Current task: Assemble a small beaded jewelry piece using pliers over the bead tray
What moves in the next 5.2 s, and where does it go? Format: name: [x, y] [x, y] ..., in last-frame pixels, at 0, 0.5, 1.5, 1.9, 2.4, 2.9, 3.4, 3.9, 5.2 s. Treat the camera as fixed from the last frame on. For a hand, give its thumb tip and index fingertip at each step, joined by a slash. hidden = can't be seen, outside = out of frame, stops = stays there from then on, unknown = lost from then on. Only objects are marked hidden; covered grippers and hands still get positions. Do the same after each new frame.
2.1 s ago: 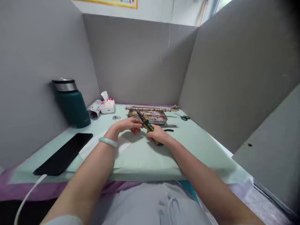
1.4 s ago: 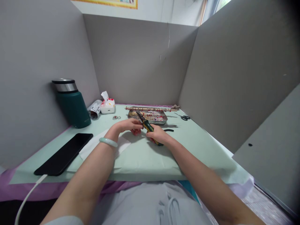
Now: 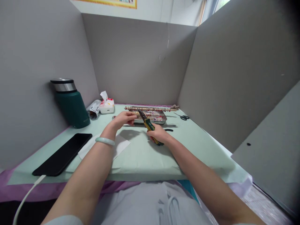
small beaded jewelry piece: [137, 115] [132, 109] [137, 116] [138, 115] [136, 110] [138, 113] stops
left hand: [138, 117]/[137, 119] [132, 107]/[132, 110] [137, 114]/[138, 119] [139, 113]/[138, 122] [137, 109]/[134, 117] [139, 113]/[139, 117] [139, 114]/[140, 118] stops
right hand: [148, 134]/[148, 131] [148, 135]/[148, 132] [148, 134]/[148, 130] [148, 132]/[146, 128] [150, 130]/[149, 125] [151, 130]/[150, 124] [148, 129]/[146, 127] [148, 129]/[146, 126] [148, 132]/[148, 128]

